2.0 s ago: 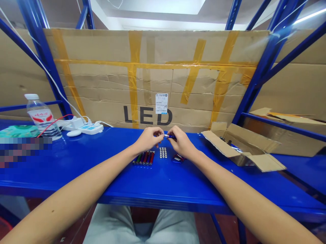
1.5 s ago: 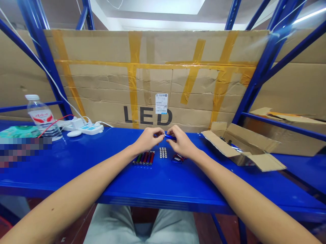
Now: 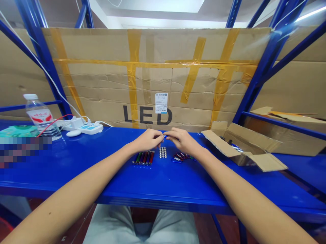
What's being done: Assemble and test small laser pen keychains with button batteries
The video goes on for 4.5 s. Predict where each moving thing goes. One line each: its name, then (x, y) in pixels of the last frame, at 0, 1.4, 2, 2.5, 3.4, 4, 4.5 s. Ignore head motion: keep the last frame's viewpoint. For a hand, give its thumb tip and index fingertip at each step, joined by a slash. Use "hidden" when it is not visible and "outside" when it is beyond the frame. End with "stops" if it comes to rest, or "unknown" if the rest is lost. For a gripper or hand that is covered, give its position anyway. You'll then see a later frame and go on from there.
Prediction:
blue laser pen keychain: (166, 136) (166, 141) (167, 143) (167, 143) (166, 141) (169, 139) (169, 140)
right hand: (168, 137)/(163, 136) (168, 142)/(165, 143) (169, 143)/(169, 149) (168, 143)/(168, 148) (167, 141)/(169, 147) (169, 142)/(168, 140) (167, 140)/(169, 143)

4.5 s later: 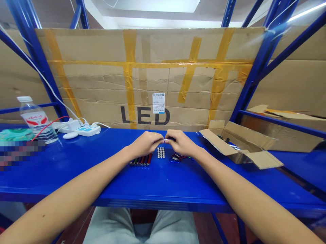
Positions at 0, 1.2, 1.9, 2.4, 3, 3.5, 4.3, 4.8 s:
right hand: (165, 141)/(166, 143) (169, 147)/(168, 141) (164, 144)/(169, 144) (164, 139)/(168, 143) (164, 135)/(168, 142) (166, 139)/(166, 138) stops

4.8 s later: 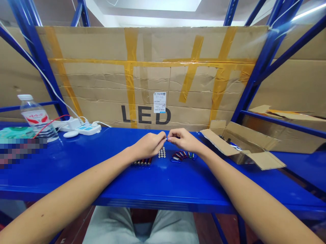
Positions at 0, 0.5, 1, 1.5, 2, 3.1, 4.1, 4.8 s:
blue laser pen keychain: (168, 139) (172, 144) (173, 146) (175, 146) (172, 141) (169, 136) (167, 142) (169, 143)
left hand: (164, 140)/(165, 142) (165, 147)/(166, 147) (163, 148)/(167, 148) (164, 147)/(165, 149) (167, 144)/(165, 144) (164, 138)/(164, 140) (160, 141)/(163, 145) (163, 142)/(161, 145)
right hand: (167, 139)/(170, 143) (169, 144)/(174, 147) (170, 146)/(172, 150) (170, 144)/(174, 148) (175, 146)/(174, 141) (170, 138)/(167, 138) (169, 142)/(166, 146) (166, 142)/(170, 148)

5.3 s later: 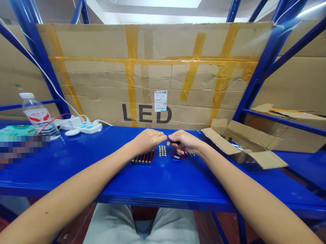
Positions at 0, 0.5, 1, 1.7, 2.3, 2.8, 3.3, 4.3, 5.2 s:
blue laser pen keychain: (169, 140) (169, 140) (169, 139) (167, 138) (165, 135) (163, 133) (163, 133) (159, 131) (160, 131)
left hand: (160, 137)/(162, 141) (160, 138)/(162, 140) (163, 137)/(163, 138) (169, 148)/(171, 127) (166, 146)/(168, 126) (167, 144)/(165, 124) (167, 144)/(166, 125) (161, 138)/(162, 127) (165, 133)/(158, 137)
right hand: (166, 136)/(168, 144) (166, 137)/(168, 144) (167, 135)/(168, 143) (166, 131)/(164, 134) (168, 137)/(171, 140) (176, 164)/(175, 160) (178, 164)/(176, 164) (171, 136)/(168, 132) (164, 138)/(161, 136)

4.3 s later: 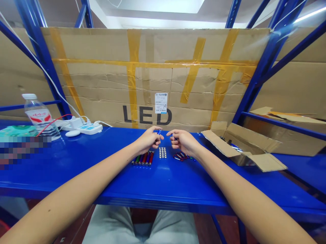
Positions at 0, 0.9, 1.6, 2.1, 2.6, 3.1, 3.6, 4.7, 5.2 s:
blue laser pen keychain: (159, 133) (161, 133) (162, 132) (168, 131) (167, 132) (167, 132) (166, 132) (164, 137) (164, 138)
left hand: (161, 140)/(163, 129) (165, 135)/(158, 139) (166, 132)/(159, 138) (166, 132)/(165, 135) (166, 133)/(164, 136) (165, 133)/(164, 135) (165, 132)/(163, 134) (167, 133)/(162, 134) (165, 133)/(166, 133)
right hand: (171, 138)/(168, 134) (165, 140)/(161, 137) (166, 136)/(163, 134) unknown

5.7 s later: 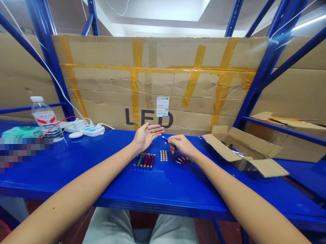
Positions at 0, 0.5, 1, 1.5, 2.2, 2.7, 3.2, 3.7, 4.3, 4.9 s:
blue laser pen keychain: (167, 140) (167, 139) (167, 139) (168, 138) (168, 138) (168, 139) (171, 135) (170, 136) (170, 136) (166, 139)
left hand: (150, 122)/(161, 126) (149, 122)/(161, 127) (149, 122)/(161, 127) (149, 122)/(161, 128) (149, 122)/(161, 128) (149, 122)/(162, 128) (150, 122)/(163, 129) (151, 122)/(163, 129) (151, 122)/(162, 128) (164, 141)/(166, 140)
right hand: (168, 140)/(167, 145) (169, 139)/(167, 144) (170, 140)/(168, 144) (171, 140)/(169, 144) (169, 138)/(168, 143) (171, 139)/(169, 144) (174, 135)/(176, 141) (173, 136)/(175, 142) (173, 136)/(175, 143) (167, 140)/(164, 142)

